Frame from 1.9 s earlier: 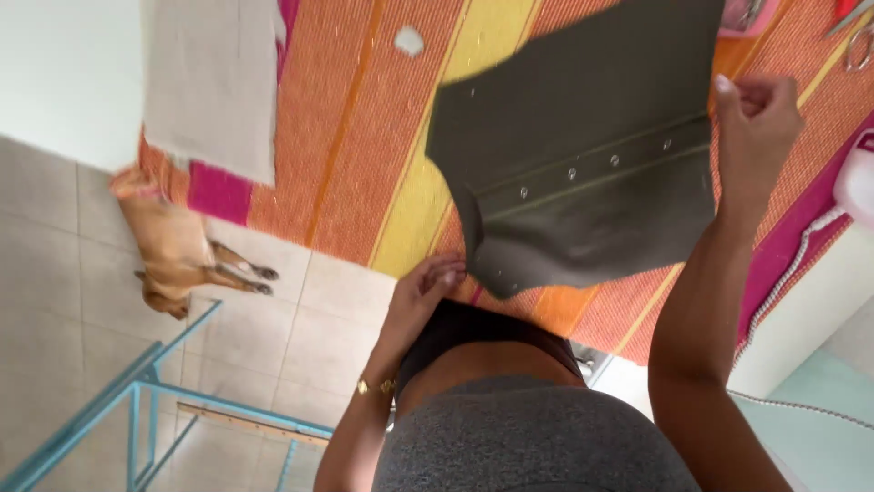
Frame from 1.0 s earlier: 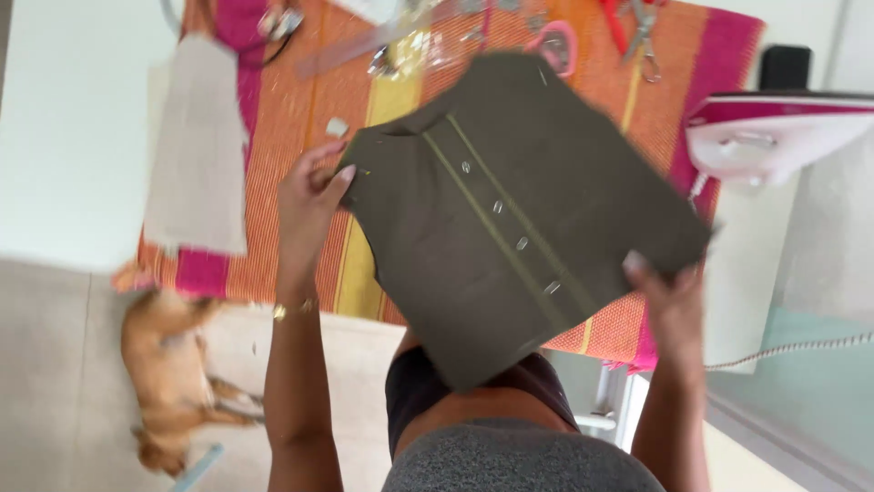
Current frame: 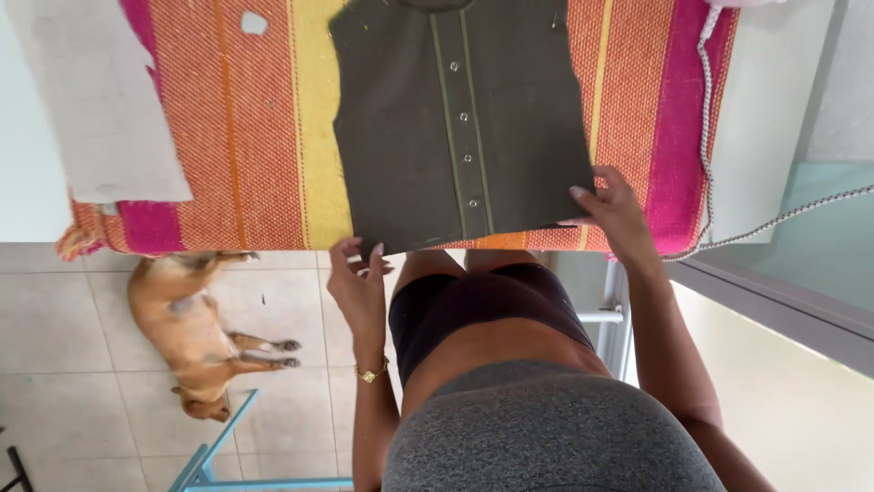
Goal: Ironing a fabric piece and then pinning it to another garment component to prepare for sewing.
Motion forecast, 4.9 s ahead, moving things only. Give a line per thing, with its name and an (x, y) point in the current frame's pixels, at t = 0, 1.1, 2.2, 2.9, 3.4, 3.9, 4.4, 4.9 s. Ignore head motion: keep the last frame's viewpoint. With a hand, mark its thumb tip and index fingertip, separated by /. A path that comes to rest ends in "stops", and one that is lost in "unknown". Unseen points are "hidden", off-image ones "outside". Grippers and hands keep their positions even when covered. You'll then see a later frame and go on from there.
olive green sleeveless garment with snaps: (462, 120) (459, 121) (463, 118) (464, 114) (462, 110) (457, 105) (468, 98) (462, 107)
left hand: (375, 246)/(358, 241) (358, 229)/(352, 223) (344, 43)/(320, 32) (340, 59)/(327, 48) (344, 53)/(330, 41) (371, 19)/outside outside outside
right hand: (578, 189)/(583, 173) (573, 193)/(575, 195) outside (433, 30)/(435, 26) (436, 27)/(430, 16) (435, 30)/(429, 8) (431, 74)/(436, 39) (443, 45)/(462, 14)

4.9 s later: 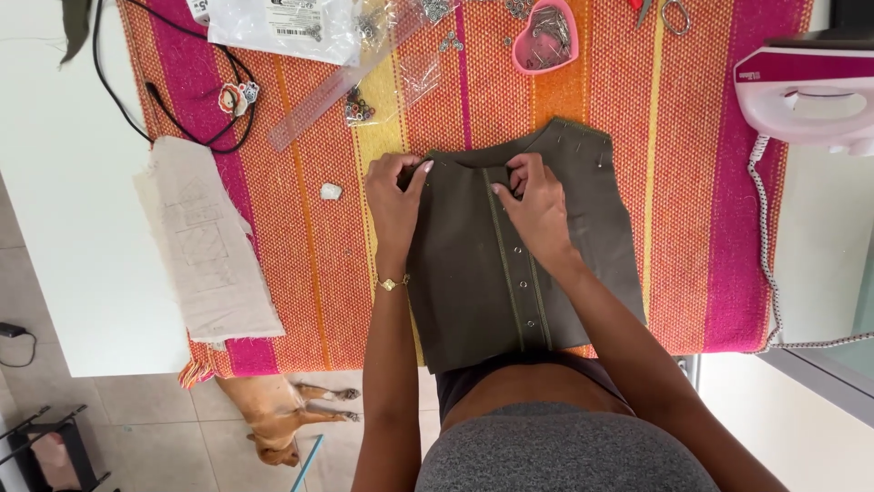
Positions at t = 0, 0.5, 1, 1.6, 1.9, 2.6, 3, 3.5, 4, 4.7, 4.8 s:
olive green sleeveless garment with snaps: (520, 250) (518, 249) (522, 248) (523, 250) (514, 251) (512, 249) (516, 248) (516, 249) (508, 247) stops
left hand: (429, 161)/(422, 163) (398, 160)/(406, 156) (400, 253)/(389, 241) (446, 329)/(431, 326) (424, 323)/(404, 307) (433, 337)/(408, 317) (431, 337)/(407, 323) (427, 357)/(410, 349) (418, 312)/(408, 316) (408, 308)/(406, 322) (408, 308)/(406, 322)
right hand: (496, 188)/(513, 166) (519, 182)/(534, 161) (630, 238)/(646, 224) (625, 304)/(672, 321) (618, 310)/(636, 302) (597, 310)/(611, 303) (612, 296)/(631, 313) (615, 299)/(633, 314) (616, 289)/(621, 297) (612, 291)/(618, 308) (612, 292)/(621, 311)

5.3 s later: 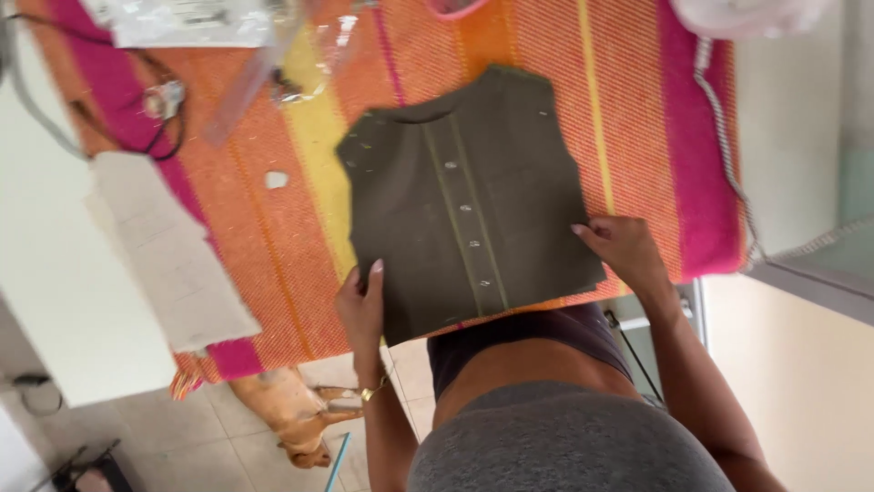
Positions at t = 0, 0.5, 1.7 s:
left hand: (374, 266)/(375, 274) (365, 191)/(375, 177) (341, 178)/(362, 165)
right hand: (580, 232)/(599, 245) (577, 230)/(605, 249) (547, 165)/(538, 154)

